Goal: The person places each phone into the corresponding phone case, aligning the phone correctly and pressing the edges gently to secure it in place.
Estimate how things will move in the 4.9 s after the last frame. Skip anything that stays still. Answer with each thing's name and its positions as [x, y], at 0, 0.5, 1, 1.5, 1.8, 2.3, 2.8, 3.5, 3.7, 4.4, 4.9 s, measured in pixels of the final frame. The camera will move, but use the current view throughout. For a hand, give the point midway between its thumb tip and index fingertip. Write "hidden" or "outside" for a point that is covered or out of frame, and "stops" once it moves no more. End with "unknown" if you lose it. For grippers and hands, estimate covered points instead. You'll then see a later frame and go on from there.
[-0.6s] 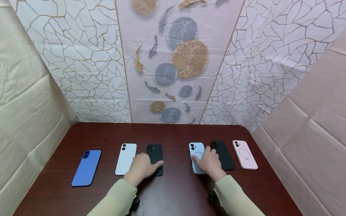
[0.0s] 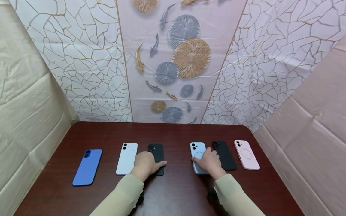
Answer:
light blue phone case with ring: [200, 158] [200, 158] [199, 157] [198, 156] [198, 156] [195, 155] [184, 156] [168, 159] [168, 159] [164, 162] [163, 163]
left hand: [161, 162] [160, 163] [161, 164] [159, 156] [156, 154] [155, 159] [152, 159] [155, 161] [154, 161] [157, 160] [160, 159]
right hand: [204, 155] [204, 154] [203, 156] [203, 154] [207, 149] [202, 148] [191, 149] [176, 153] [176, 153] [173, 156] [172, 157]

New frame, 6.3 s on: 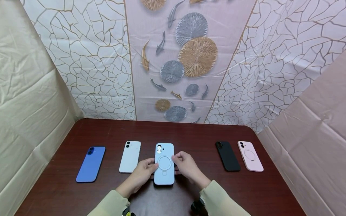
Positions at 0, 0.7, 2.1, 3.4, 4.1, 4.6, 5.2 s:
light blue phone case with ring: [164, 164] [164, 165] [164, 164] [163, 167] [164, 167] [162, 172] [161, 174]
left hand: [162, 161] [162, 162] [163, 161] [164, 161] [162, 161] [160, 152] [159, 154]
right hand: [175, 157] [176, 153] [174, 154] [172, 157] [174, 157] [171, 160] [170, 162]

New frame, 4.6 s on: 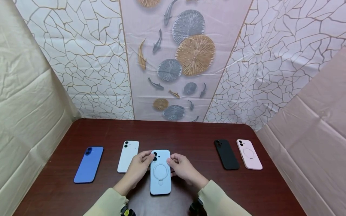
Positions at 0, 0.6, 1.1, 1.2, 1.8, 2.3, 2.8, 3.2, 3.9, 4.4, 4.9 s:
left hand: [158, 151] [157, 153] [156, 154] [156, 154] [157, 154] [159, 155] [159, 156] [160, 155] [162, 160] [160, 156] [161, 157]
right hand: [170, 160] [168, 162] [167, 163] [167, 163] [168, 155] [170, 155] [170, 156] [171, 154] [173, 152] [170, 159] [172, 157]

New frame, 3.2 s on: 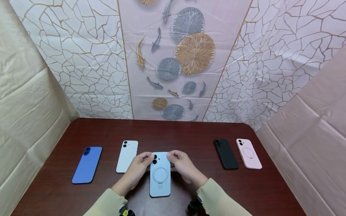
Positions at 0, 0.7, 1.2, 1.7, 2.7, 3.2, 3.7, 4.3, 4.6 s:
light blue phone case with ring: [160, 174] [162, 171] [160, 167] [161, 166] [165, 160] [163, 160] [162, 158] [159, 154] [159, 153]
left hand: [159, 155] [161, 160] [159, 156] [160, 157] [165, 170] [164, 169] [163, 167] [160, 163] [160, 161]

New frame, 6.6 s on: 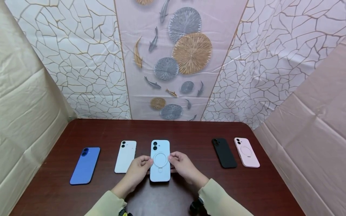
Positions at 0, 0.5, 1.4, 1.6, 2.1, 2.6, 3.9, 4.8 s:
left hand: [157, 159] [161, 158] [160, 157] [159, 157] [159, 157] [160, 157] [128, 160] [129, 160]
right hand: [170, 157] [173, 156] [172, 155] [172, 156] [171, 158] [172, 156] [222, 145] [225, 147]

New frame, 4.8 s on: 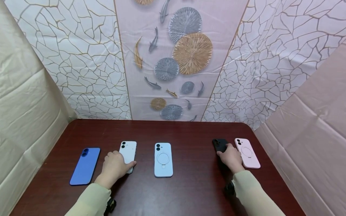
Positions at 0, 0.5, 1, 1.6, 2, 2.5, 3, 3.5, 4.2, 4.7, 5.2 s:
white phone: [126, 157] [127, 158] [129, 158] [129, 159] [129, 159] [132, 159] [139, 158] [143, 159] [148, 160] stops
black phone case: [224, 152] [224, 152] [223, 152] [223, 152] [220, 152] [215, 152] [191, 152] [171, 155] [161, 159] [158, 161] [157, 162]
left hand: [129, 160] [129, 160] [130, 161] [131, 162] [128, 156] [131, 153] [138, 156] [143, 158] [148, 158] [152, 159] [154, 161]
right hand: [226, 148] [226, 148] [225, 147] [226, 148] [226, 144] [220, 142] [198, 140] [179, 144] [168, 151] [168, 153] [166, 153]

